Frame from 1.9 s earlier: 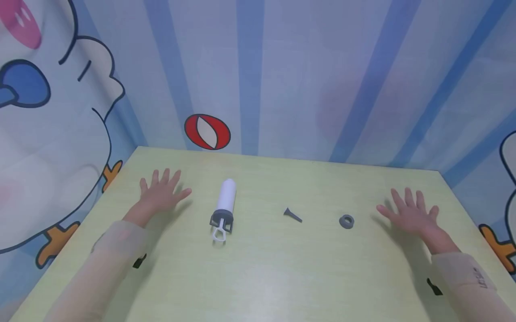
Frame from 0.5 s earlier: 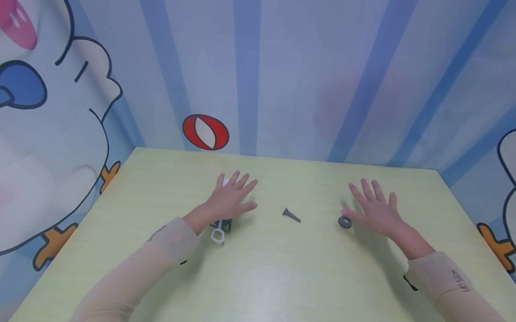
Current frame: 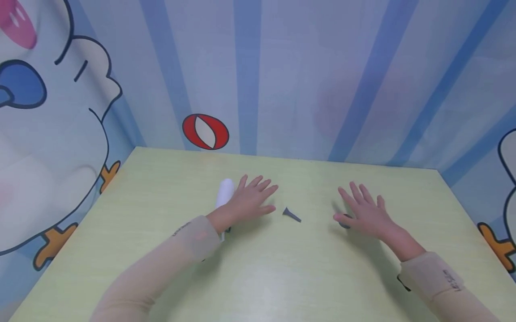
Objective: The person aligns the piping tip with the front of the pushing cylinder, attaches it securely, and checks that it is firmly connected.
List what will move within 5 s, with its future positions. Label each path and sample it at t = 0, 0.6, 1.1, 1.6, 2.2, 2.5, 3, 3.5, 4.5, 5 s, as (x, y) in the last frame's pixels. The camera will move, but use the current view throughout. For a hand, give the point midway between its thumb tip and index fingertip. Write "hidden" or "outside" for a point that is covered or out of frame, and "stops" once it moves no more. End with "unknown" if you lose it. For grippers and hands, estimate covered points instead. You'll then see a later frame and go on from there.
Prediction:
long gray piping tip: (292, 215) (292, 215) (292, 215) (292, 214) (293, 210) (293, 208) (290, 204) (290, 202) (301, 205) (308, 207)
gray coupler ring: (345, 221) (345, 221) (345, 221) (345, 220) (346, 218) (346, 218) (339, 210) (332, 204) (313, 206) (309, 207)
left hand: (274, 194) (282, 201) (285, 204) (284, 206) (285, 204) (284, 202) (281, 198) (281, 197) (292, 200) (297, 203)
right hand: (331, 198) (328, 203) (330, 208) (334, 213) (336, 215) (336, 215) (332, 205) (326, 200) (308, 202) (302, 204)

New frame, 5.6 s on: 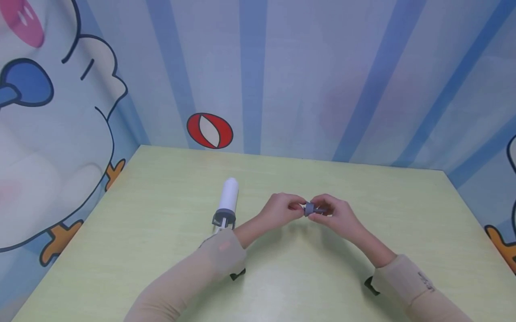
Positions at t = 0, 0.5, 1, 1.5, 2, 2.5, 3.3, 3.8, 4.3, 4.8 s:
gray coupler ring: (310, 209) (310, 207) (308, 208) (308, 209) (303, 213) (300, 216) (300, 215) stops
left hand: (301, 204) (301, 203) (301, 203) (300, 203) (299, 208) (296, 209) (294, 210) (289, 207) (267, 199) (247, 190)
right hand: (305, 205) (304, 204) (304, 204) (303, 205) (299, 210) stops

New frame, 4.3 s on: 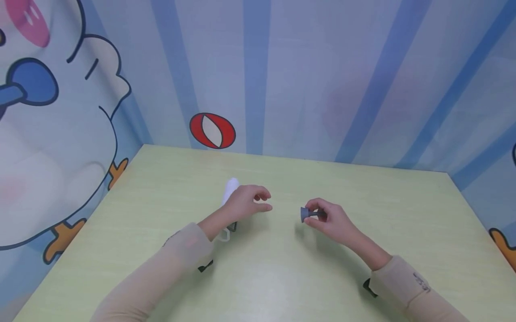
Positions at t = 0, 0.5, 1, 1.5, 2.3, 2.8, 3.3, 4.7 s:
white piping cylinder with plunger: (229, 201) (229, 201) (231, 203) (231, 203) (243, 203) (251, 213) (257, 219) (256, 228)
long gray piping tip: (313, 214) (313, 214) (313, 213) (314, 213) (309, 204) (305, 205) (301, 209) (300, 217)
gray coupler ring: (305, 214) (305, 214) (305, 213) (306, 213) (301, 204) (297, 205) (293, 209) (290, 219)
left hand: (269, 200) (249, 191) (241, 184) (239, 185) (254, 192) (263, 203) (270, 211) (271, 220)
right hand: (300, 211) (301, 210) (301, 210) (302, 210) (297, 200) (294, 201) (290, 205) (287, 216)

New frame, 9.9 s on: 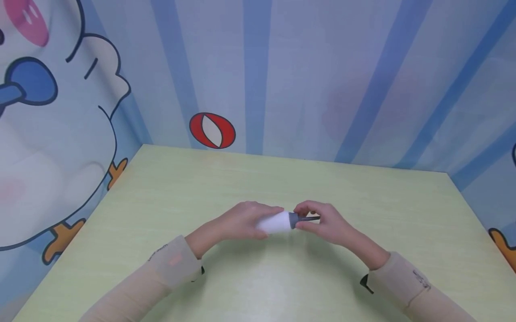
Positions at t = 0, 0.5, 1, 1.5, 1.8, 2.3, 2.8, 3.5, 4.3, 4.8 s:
white piping cylinder with plunger: (261, 225) (259, 225) (260, 226) (259, 226) (260, 227) (261, 228) (261, 229) (260, 209) (256, 202) (256, 200)
long gray piping tip: (308, 219) (305, 218) (307, 219) (305, 220) (306, 222) (305, 223) (304, 227) (300, 209) (291, 205) (291, 204)
gray coupler ring: (293, 220) (291, 219) (292, 221) (292, 221) (293, 223) (294, 224) (294, 227) (291, 209) (283, 205) (283, 203)
left hand: (274, 218) (272, 218) (273, 219) (272, 219) (273, 221) (274, 221) (273, 224) (270, 207) (265, 200) (265, 198)
right hand: (291, 215) (290, 211) (289, 212) (288, 217) (290, 218) (290, 222) (290, 223) (287, 207) (281, 203) (281, 201)

